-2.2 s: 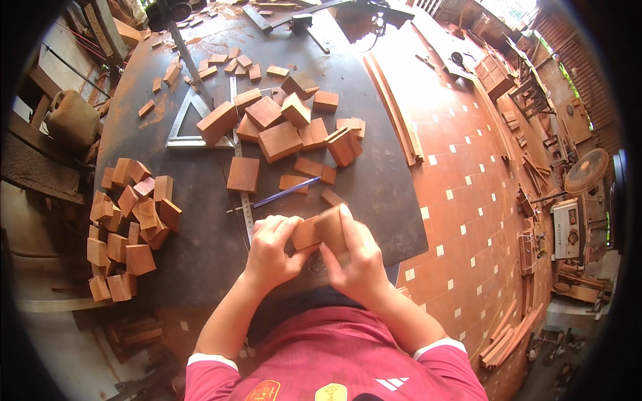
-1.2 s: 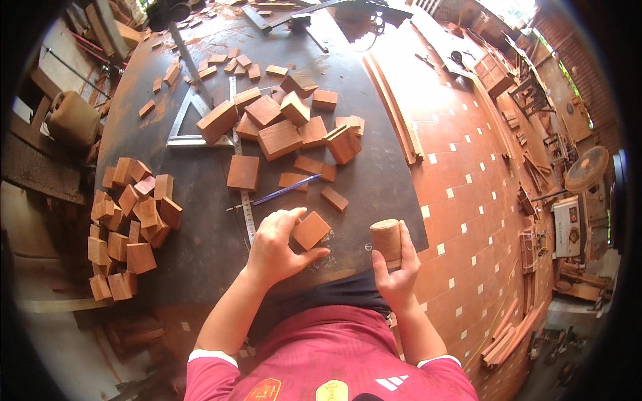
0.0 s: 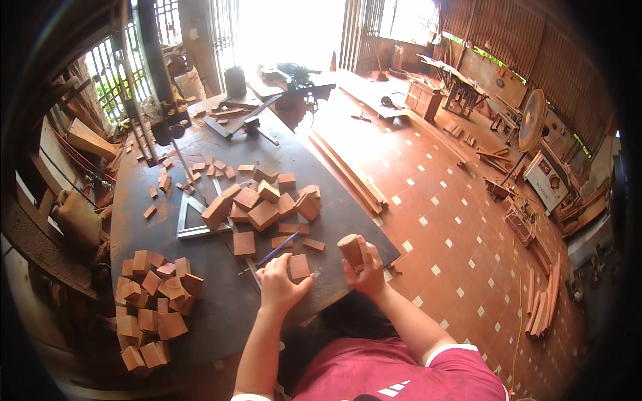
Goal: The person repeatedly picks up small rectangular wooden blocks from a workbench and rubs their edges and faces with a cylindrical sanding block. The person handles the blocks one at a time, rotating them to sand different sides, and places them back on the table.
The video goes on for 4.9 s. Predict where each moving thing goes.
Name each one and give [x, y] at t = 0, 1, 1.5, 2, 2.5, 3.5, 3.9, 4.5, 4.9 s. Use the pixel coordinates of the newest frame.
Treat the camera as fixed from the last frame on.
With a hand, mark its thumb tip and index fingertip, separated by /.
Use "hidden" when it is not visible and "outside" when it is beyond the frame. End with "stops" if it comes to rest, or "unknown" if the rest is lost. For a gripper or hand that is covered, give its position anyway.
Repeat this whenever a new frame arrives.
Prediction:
small rectangular wooden block: [298, 267] [297, 276] [300, 277] [305, 273] [309, 276] [309, 276] [308, 276] [311, 277] [314, 277]
cylindrical sanding block: [352, 252] [347, 261] [349, 261] [349, 258] [330, 266] [328, 266] [323, 262] [327, 267] [362, 268]
left hand: [312, 278]/[288, 255] [308, 287]/[289, 263] [314, 296]/[293, 259] [319, 286]/[303, 257] [316, 285]/[306, 266] stops
right hand: [345, 261]/[361, 235] [340, 273]/[354, 244] [341, 275]/[356, 245] [342, 273]/[355, 239] [328, 280]/[330, 244] [325, 276]/[327, 240] [321, 277]/[325, 241] [323, 280]/[325, 245] [355, 284]/[367, 254]

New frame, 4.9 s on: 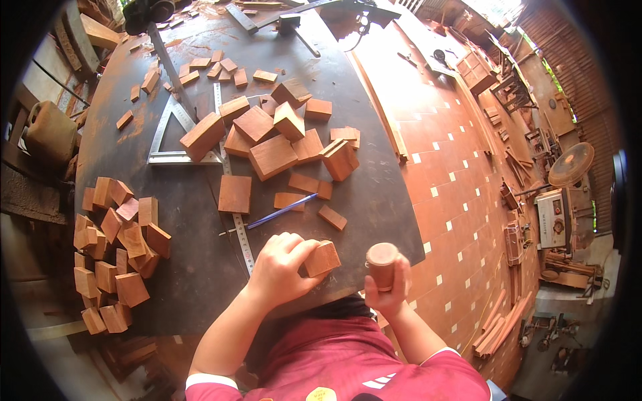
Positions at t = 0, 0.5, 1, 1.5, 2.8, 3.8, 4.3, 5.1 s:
cylindrical sanding block: [382, 266] [371, 261] [368, 259] [368, 259] [366, 258] [366, 258] [335, 269] [347, 254]
left hand: [322, 271]/[316, 247] [321, 273]/[315, 249] [321, 271]/[314, 248] [321, 271]/[313, 247] [322, 271]/[314, 246] [319, 262]/[308, 240] [318, 271]/[309, 228] [321, 271]/[312, 231]
right hand: [365, 276]/[398, 256] [354, 272]/[387, 252] [352, 269]/[383, 252] [351, 269]/[382, 251] [351, 268]/[381, 250] [352, 267]/[381, 249] [327, 282]/[346, 244] [335, 269]/[358, 227]

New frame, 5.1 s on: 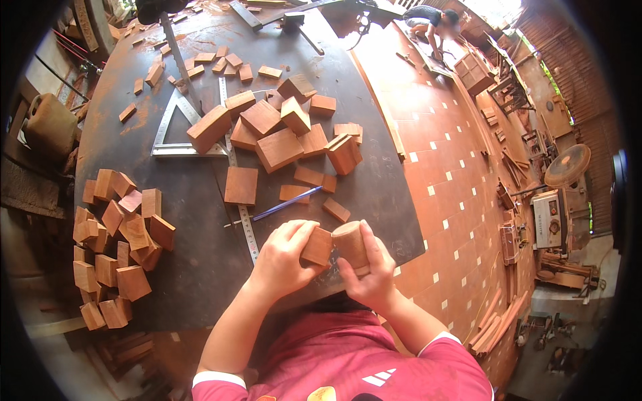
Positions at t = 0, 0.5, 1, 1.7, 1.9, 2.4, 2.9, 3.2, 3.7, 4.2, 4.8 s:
cylindrical sanding block: [351, 247] [336, 271] [345, 248] [347, 245] [349, 239] [351, 237] [353, 240] [341, 261] [342, 257] [340, 253] [341, 251]
right hand: [339, 262]/[362, 220] [325, 284]/[345, 248] [330, 264]/[360, 226] [337, 262]/[356, 224] [340, 254]/[359, 217] [341, 254]/[358, 214] [347, 255]/[361, 213] [339, 273]/[346, 237] [341, 268]/[348, 228] [335, 268]/[345, 226] [336, 264]/[348, 222]

